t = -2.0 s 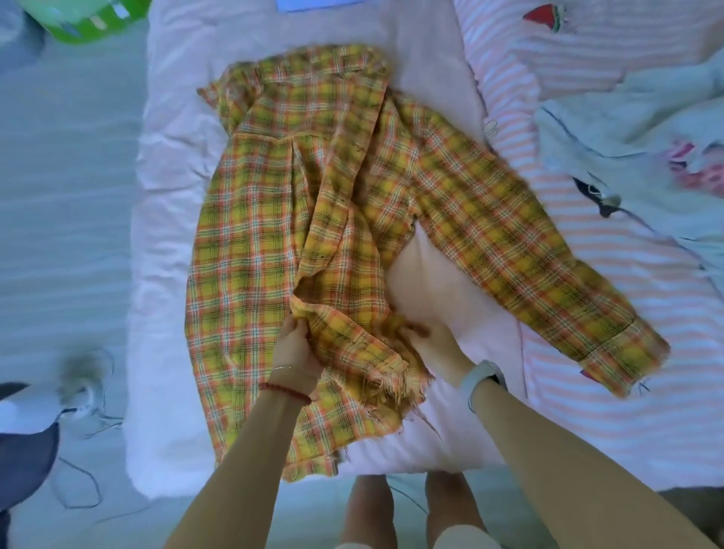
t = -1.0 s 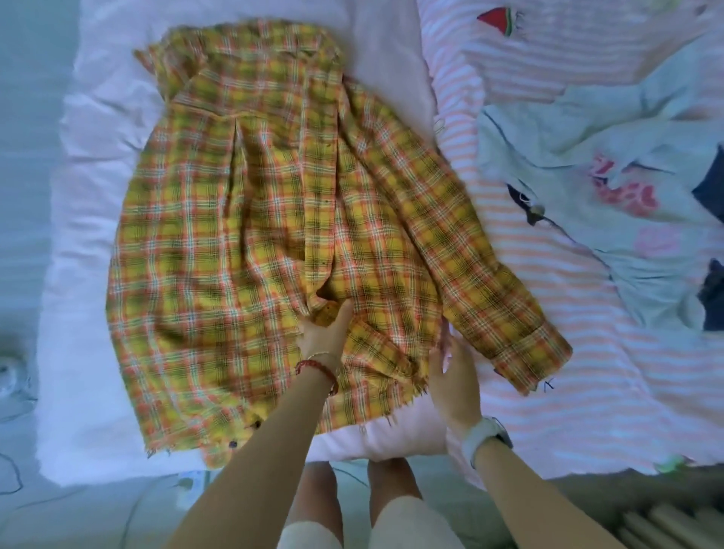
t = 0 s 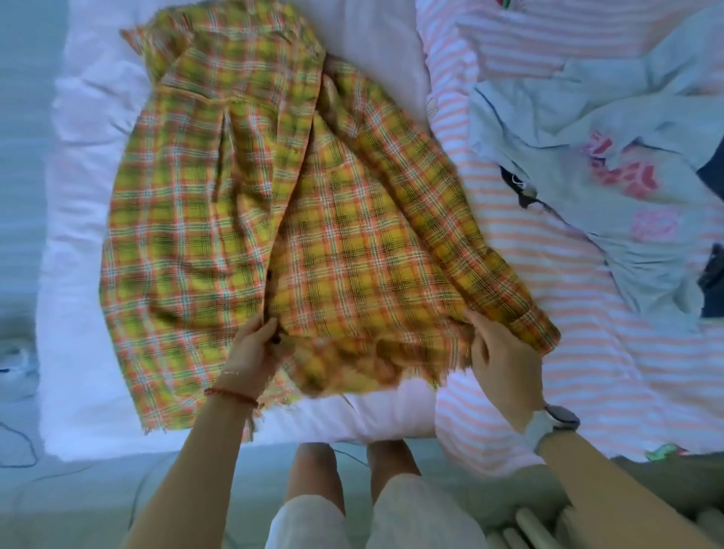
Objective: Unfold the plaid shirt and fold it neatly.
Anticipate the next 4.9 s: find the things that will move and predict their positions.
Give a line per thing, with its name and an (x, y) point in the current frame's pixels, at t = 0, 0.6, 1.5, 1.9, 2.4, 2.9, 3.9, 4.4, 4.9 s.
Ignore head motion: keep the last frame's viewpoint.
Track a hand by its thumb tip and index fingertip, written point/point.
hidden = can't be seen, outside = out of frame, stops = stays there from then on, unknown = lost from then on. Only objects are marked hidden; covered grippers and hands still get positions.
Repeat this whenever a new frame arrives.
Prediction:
yellow plaid shirt: (288, 209) (292, 222) (212, 221) (216, 222) (265, 218) (227, 211) (239, 225) (222, 222) (240, 222)
left hand: (278, 322)/(283, 320) (239, 379)/(237, 372) (77, 382)/(76, 383) (120, 360)/(129, 361) (193, 305)/(184, 317) (125, 307)/(142, 309) (38, 299)/(34, 312) (122, 316)/(137, 303) (141, 310)/(141, 314)
right hand: (476, 329)/(463, 313) (354, 384)/(347, 368) (142, 331)/(162, 313) (169, 292)/(169, 309) (186, 316)/(216, 310) (126, 309)/(131, 312) (248, 309)/(271, 292) (181, 275)/(218, 261) (208, 278)/(217, 273)

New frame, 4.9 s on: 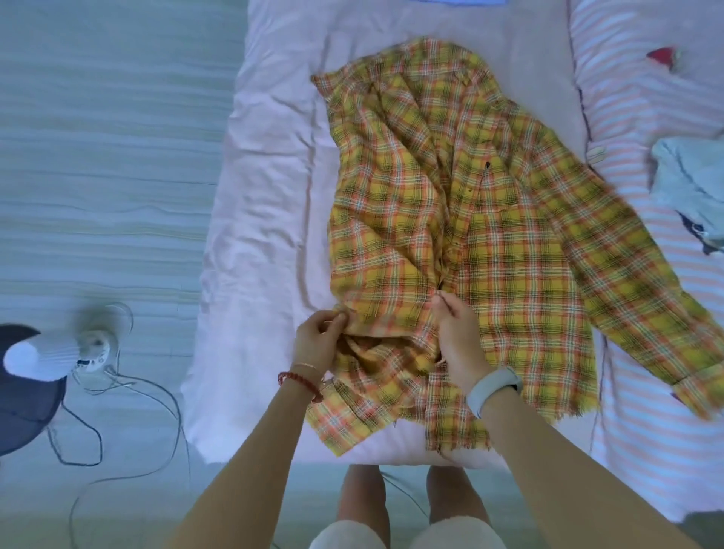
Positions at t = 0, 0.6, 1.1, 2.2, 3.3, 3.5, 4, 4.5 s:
yellow plaid shirt: (469, 243) (480, 244) (482, 244) (432, 250) (505, 271) (495, 267) (475, 254) (443, 241)
left hand: (343, 317)/(345, 321) (419, 352)/(416, 359) (355, 272)/(354, 275) (335, 325)/(306, 321) (344, 336)/(308, 316) (339, 325)/(311, 316) (286, 248)/(288, 254) (328, 319)/(329, 319)
right hand: (435, 293)/(426, 288) (457, 278)/(442, 294) (507, 323)/(493, 316) (501, 356)/(493, 373) (535, 368)/(553, 346) (535, 359)/(543, 353) (494, 311)/(476, 323) (471, 318)/(467, 319)

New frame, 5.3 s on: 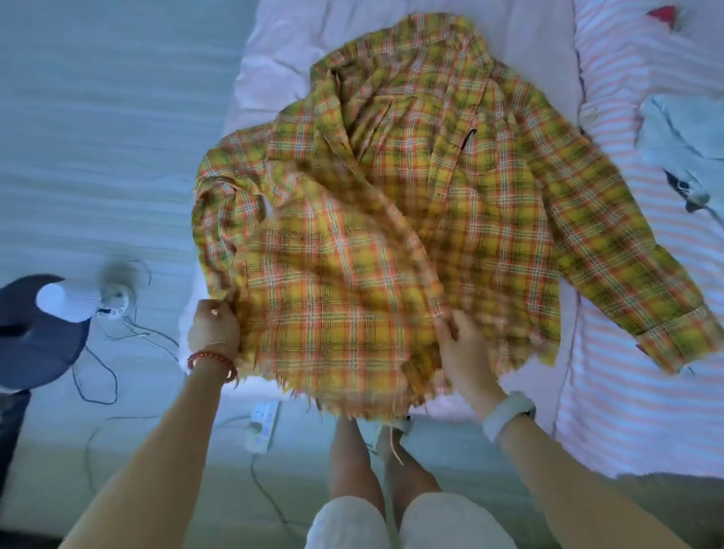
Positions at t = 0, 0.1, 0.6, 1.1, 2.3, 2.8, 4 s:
yellow plaid shirt: (407, 226) (406, 231) (408, 221) (399, 192) (408, 157) (412, 148) (409, 191)
left hand: (222, 305)/(217, 305) (239, 329)/(219, 322) (324, 273)/(317, 256) (326, 83)/(313, 71) (384, 50)/(388, 50) (405, 17)/(408, 19) (416, 197)/(398, 204)
right hand: (437, 316)/(432, 327) (426, 365)/(420, 355) (429, 280)/(421, 274) (460, 109)/(458, 109) (423, 86)/(416, 84) (407, 111)/(407, 117) (400, 256)/(403, 239)

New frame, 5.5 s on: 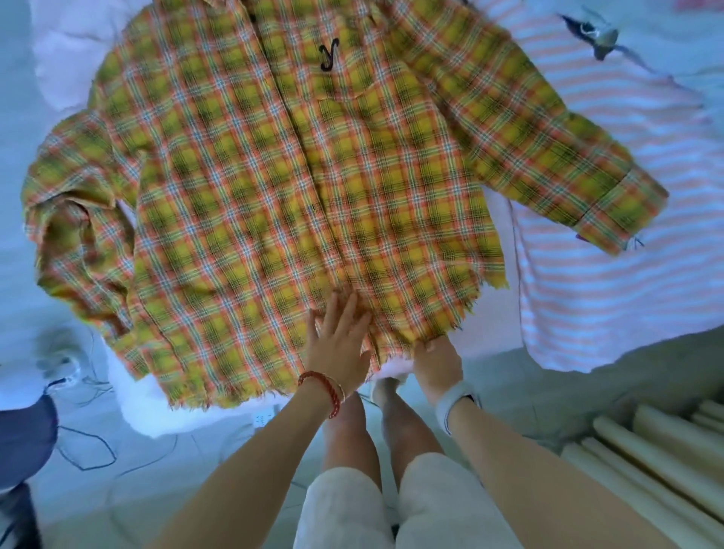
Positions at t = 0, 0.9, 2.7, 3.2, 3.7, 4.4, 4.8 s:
yellow plaid shirt: (311, 192) (306, 168) outside (286, 115) (257, 178) (269, 165) (245, 169)
left hand: (370, 344)/(369, 306) (375, 267)/(383, 251) outside unknown
right hand: (422, 343)/(426, 355) (475, 244)/(470, 233) outside (286, 96)/(295, 91) (188, 235)/(185, 226) (188, 213)/(190, 193) (64, 190)/(51, 163)

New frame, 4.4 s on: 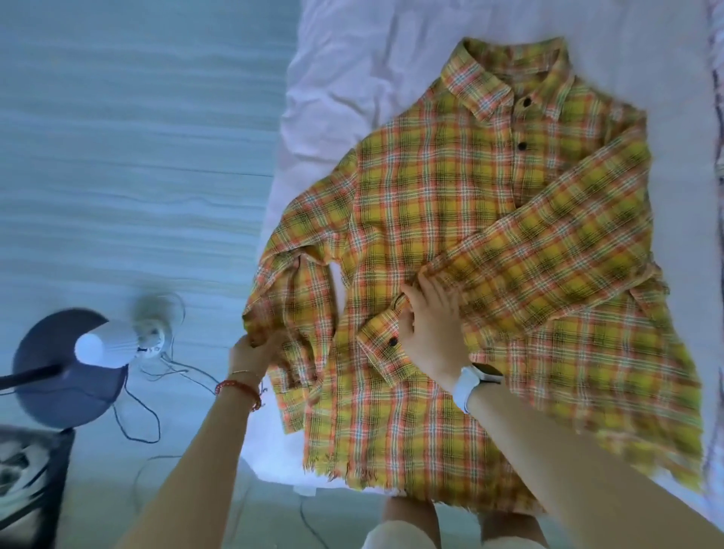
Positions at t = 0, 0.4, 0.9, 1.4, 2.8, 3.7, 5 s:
yellow plaid shirt: (492, 283) (480, 288) (471, 276) (438, 293) (518, 304) (508, 285) (488, 265)
left hand: (285, 332)/(273, 337) (286, 366)/(284, 353) (278, 310)/(248, 286) (300, 388)/(298, 386) (443, 163)/(441, 173) (404, 170)/(405, 160) (436, 203)/(426, 163)
right hand: (404, 305)/(402, 280) (342, 275)/(332, 241) (327, 328)/(312, 305) (324, 282)/(314, 289) (605, 328)/(602, 337) (529, 282)/(521, 251) (491, 231)/(490, 198)

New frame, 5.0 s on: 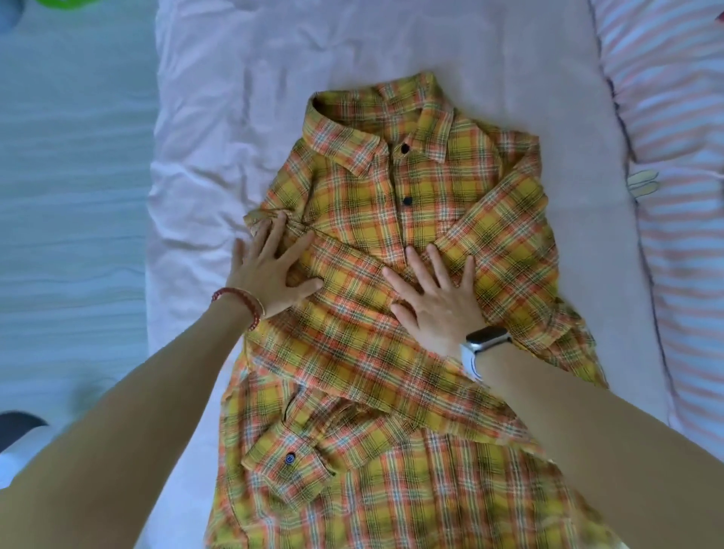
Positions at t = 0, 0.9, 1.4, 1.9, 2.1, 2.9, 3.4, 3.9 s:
yellow plaid shirt: (396, 340) (406, 308) (418, 385) (433, 479) (432, 459) (418, 448) (415, 440) (417, 425)
left hand: (325, 277)/(311, 230) (305, 99)/(304, 123) unknown
right hand: (392, 301)/(385, 261) (467, 131)/(486, 149) unknown

